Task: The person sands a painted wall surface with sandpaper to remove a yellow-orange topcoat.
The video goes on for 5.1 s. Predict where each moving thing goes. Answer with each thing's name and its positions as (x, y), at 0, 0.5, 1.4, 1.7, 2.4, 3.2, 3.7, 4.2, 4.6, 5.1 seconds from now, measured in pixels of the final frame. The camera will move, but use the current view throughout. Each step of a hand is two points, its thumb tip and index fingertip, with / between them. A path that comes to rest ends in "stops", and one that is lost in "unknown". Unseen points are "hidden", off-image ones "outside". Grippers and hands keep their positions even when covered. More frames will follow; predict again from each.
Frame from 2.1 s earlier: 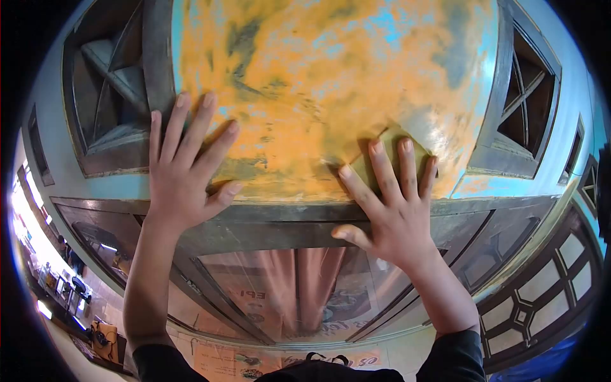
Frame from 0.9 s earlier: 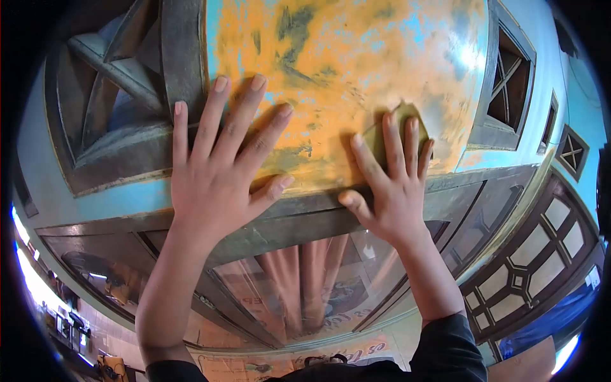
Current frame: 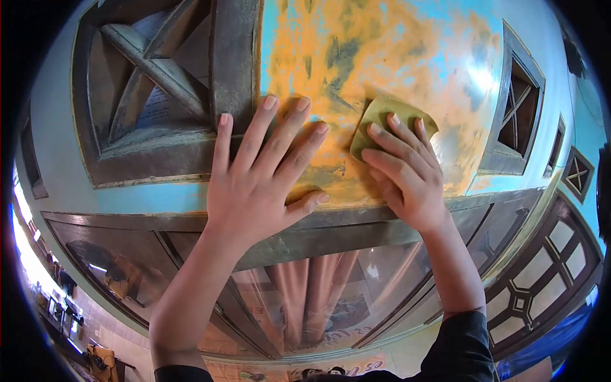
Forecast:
yellow-green sandpaper sheet: (391, 132) (370, 138) (373, 157) (387, 154) (398, 102) (377, 155) (396, 148) (341, 21) (363, 20) (363, 12)
left hand: (323, 191)/(316, 125) (317, 191)/(304, 116) (322, 194)/(296, 116) (320, 191)/(299, 113) (323, 193)/(299, 114) (321, 196)/(301, 116) (417, 263)/(438, 206) (395, 88)/(378, 3) (396, 104)/(397, 16) (403, 82)/(406, 6)
right hand: (373, 167)/(366, 149) (337, 213)/(334, 153) (341, 218)/(336, 172) (345, 210)/(346, 158) (347, 157)/(357, 104) (379, 193)/(367, 178) (414, 180)/(406, 164) (438, 163)/(447, 133) (438, 162)/(452, 129) (434, 149)/(446, 108)

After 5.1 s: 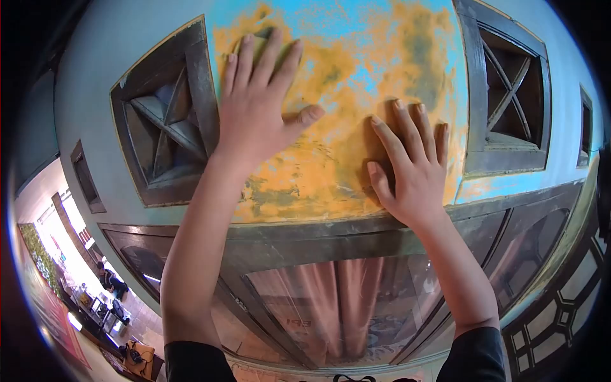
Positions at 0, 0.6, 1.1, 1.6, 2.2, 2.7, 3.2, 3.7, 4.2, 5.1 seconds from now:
yellow-green sandpaper sheet: (264, 73) (285, 44) (334, 11) (310, 3) outside outside (373, 2) (360, 64) (310, 121) (349, 198)
left hand: (323, 111)/(303, 44) (343, 83)/(329, 22) (386, 41)/outside unknown
right hand: (379, 162)/(378, 120) (434, 99)/(430, 61) (450, 96)/(444, 61) (454, 97)/(448, 62) (423, 61)/(417, 23) (434, 20)/outside (429, 27)/outside (427, 28)/outside (427, 32)/outside (407, 221)/(425, 186)

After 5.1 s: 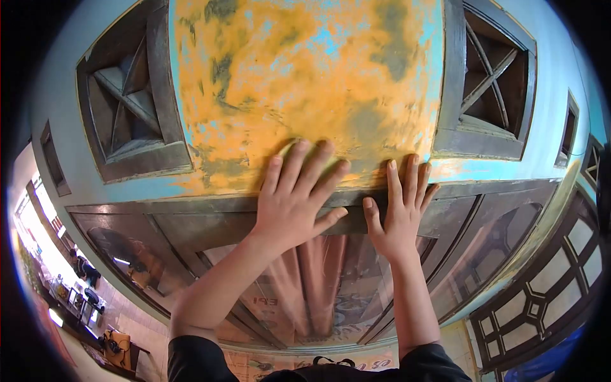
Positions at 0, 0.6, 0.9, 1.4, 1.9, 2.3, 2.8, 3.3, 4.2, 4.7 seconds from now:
yellow-green sandpaper sheet: (304, 170) (318, 161) (276, 163) (173, 189) (165, 190) (152, 192) (138, 193) (166, 192) (175, 189) (180, 197)
left hand: (343, 209)/(342, 159) (354, 191)/(349, 141) (309, 185)/(307, 150) (202, 203)/(181, 177) (204, 216)/(173, 184) unknown
right hand: (368, 198)/(389, 162) (364, 205)/(385, 170) (363, 206)/(385, 172) (361, 204)/(389, 171) (298, 208)/(318, 177) (297, 203)/(316, 172) (295, 206)/(316, 176) (296, 203)/(313, 173) (299, 208)/(311, 179) (265, 213)/(270, 193)

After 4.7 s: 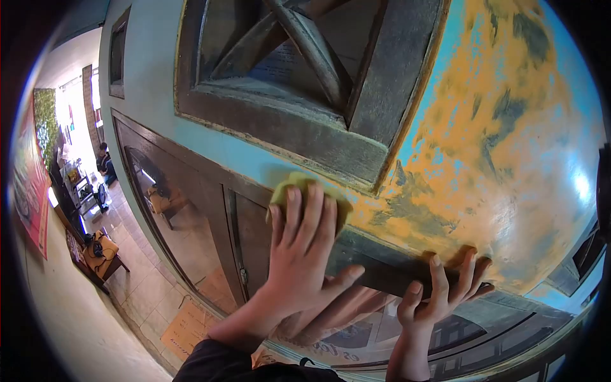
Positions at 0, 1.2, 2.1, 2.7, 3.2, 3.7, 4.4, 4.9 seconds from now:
yellow-green sandpaper sheet: (308, 205) hidden (297, 199) (290, 196) (274, 169) (279, 183) (272, 178) (250, 161)
right hand: (418, 283)/(429, 259) (421, 292)/(435, 265) (420, 290)/(436, 265) (415, 288)/(433, 266) (416, 286)/(437, 264) (415, 286)/(437, 263) (413, 284)/(444, 265) (412, 285)/(442, 266)

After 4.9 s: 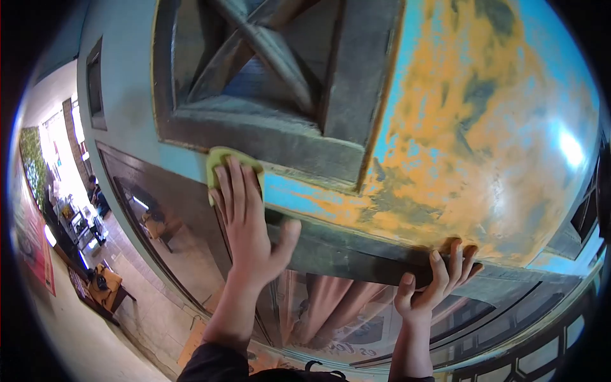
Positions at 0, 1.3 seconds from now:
yellow-green sandpaper sheet: (235, 178) (382, 155)
left hand: (299, 222)/(248, 167) (425, 235)/(417, 156)
right hand: (410, 273)/(436, 251) (413, 299)/(426, 276)

